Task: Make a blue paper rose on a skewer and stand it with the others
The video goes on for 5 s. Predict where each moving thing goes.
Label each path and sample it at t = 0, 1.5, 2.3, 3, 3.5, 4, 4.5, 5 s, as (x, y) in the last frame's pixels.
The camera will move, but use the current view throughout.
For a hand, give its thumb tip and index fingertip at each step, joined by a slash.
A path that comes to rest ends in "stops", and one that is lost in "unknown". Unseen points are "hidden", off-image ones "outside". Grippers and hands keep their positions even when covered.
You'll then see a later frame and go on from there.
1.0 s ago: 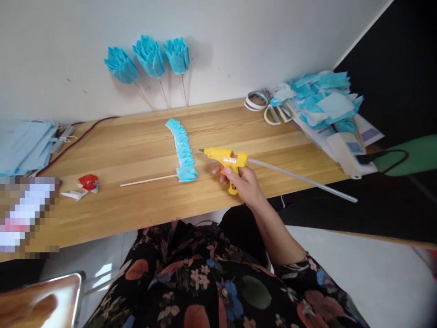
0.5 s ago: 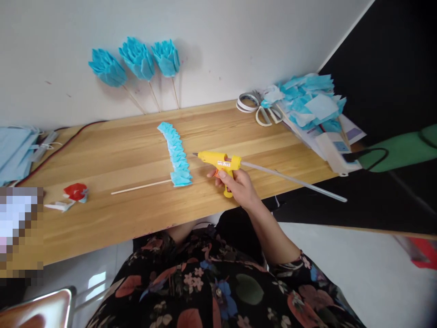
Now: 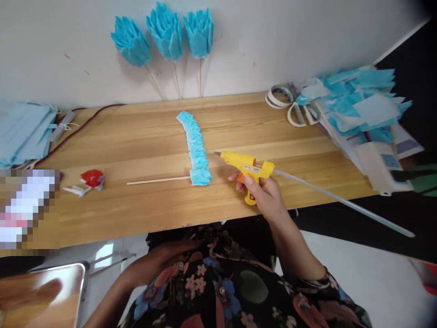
yellow hot glue gun: (250, 168) (239, 161) (239, 160) (240, 162) (243, 173) (238, 177) (236, 178) (233, 179)
right hand: (243, 176)/(235, 182) (231, 167)/(228, 176) (231, 167)/(228, 176) (233, 169)/(227, 177) (236, 183)/(227, 184) (232, 188)/(224, 190) (231, 187)/(226, 193) (228, 185)/(225, 195)

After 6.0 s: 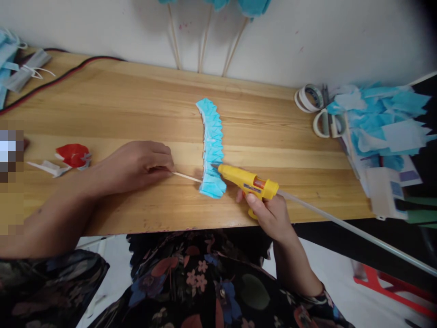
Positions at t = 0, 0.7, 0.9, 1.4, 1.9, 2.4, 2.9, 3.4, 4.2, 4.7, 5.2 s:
yellow hot glue gun: (251, 184) (257, 186) (256, 187) (265, 172) (252, 174) (251, 174) (258, 176) (257, 179) (287, 175) stops
blue paper petal strip on a skewer: (213, 150) (213, 151) (214, 151) (213, 151) (213, 150) (213, 150) (214, 151) (216, 151) (221, 152) (221, 151) (222, 148)
left hand: (172, 168)/(169, 178) (173, 169)/(167, 178) (172, 168)/(168, 178) (172, 168)/(167, 177) (172, 168)/(169, 177) (172, 167)/(168, 177) (172, 168)/(168, 178) (171, 167)/(167, 177) (172, 174)/(169, 182) (176, 177)/(174, 183) (176, 174)/(174, 179)
right hand: (246, 193)/(240, 202) (249, 194)/(244, 203) (249, 196)/(245, 203) (260, 181)/(245, 191) (246, 182)/(238, 193) (243, 182)/(238, 195) (252, 184)/(246, 197) (250, 188)/(245, 193) (289, 182)/(261, 191) (293, 185)/(264, 187) (293, 184)/(262, 187)

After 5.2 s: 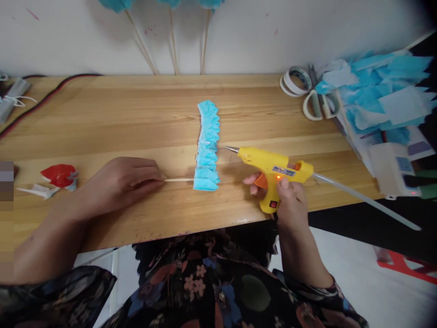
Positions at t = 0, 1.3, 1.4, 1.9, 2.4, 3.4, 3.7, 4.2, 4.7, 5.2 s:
yellow hot glue gun: (274, 167) (270, 170) (269, 170) (275, 169) (288, 163) (246, 97) (250, 96) (245, 90) (233, 77) (237, 73)
blue paper petal strip on a skewer: (208, 148) (205, 156) (205, 156) (204, 157) (201, 153) (192, 127) stops
left hand: (161, 180)/(161, 186) (155, 176)/(158, 184) (155, 177)/(158, 184) (157, 169)/(161, 167) (194, 109)/(193, 111) (166, 86)/(170, 78) (164, 102)/(164, 101) (152, 118)/(154, 129) (316, 214)/(330, 196) (286, 237)/(291, 214)
right hand: (277, 175)/(250, 182) (271, 179)/(249, 181) (269, 179)/(249, 183) (275, 177)/(251, 184) (297, 165)/(263, 172) (253, 85)/(235, 97) (256, 87)/(241, 99) (243, 88)/(234, 97) (238, 67)/(226, 81) (242, 65)/(228, 75)

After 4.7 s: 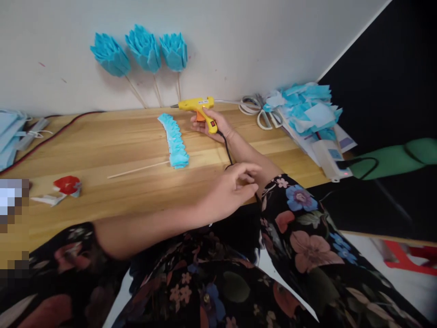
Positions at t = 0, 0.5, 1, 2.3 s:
left hand: (257, 186)/(265, 174) (248, 214)/(251, 196) (255, 221)/(263, 208) unknown
right hand: (202, 100)/(196, 109) (205, 99)/(197, 105) (204, 100)/(197, 106) (201, 110)/(192, 110)

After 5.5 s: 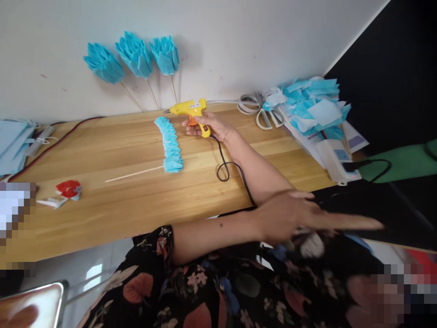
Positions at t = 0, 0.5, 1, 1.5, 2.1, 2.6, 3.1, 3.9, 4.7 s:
yellow hot glue gun: (193, 110) (195, 108) (197, 112) (198, 116) (199, 127) (195, 130) (195, 131) stops
left hand: (320, 226)/(361, 218) (312, 316)/(350, 294) (147, 174)/(153, 175) (146, 177)/(144, 172) (145, 173)/(139, 175) (144, 173)/(141, 174) (144, 174)/(141, 175) (144, 173)/(144, 173) (144, 174)/(145, 173)
right hand: (190, 117)/(187, 118) (193, 116)/(190, 115) (193, 121)/(193, 128) (195, 126)/(194, 132) (196, 137)/(198, 144) (195, 135)/(199, 148) (194, 136)/(200, 149) stops

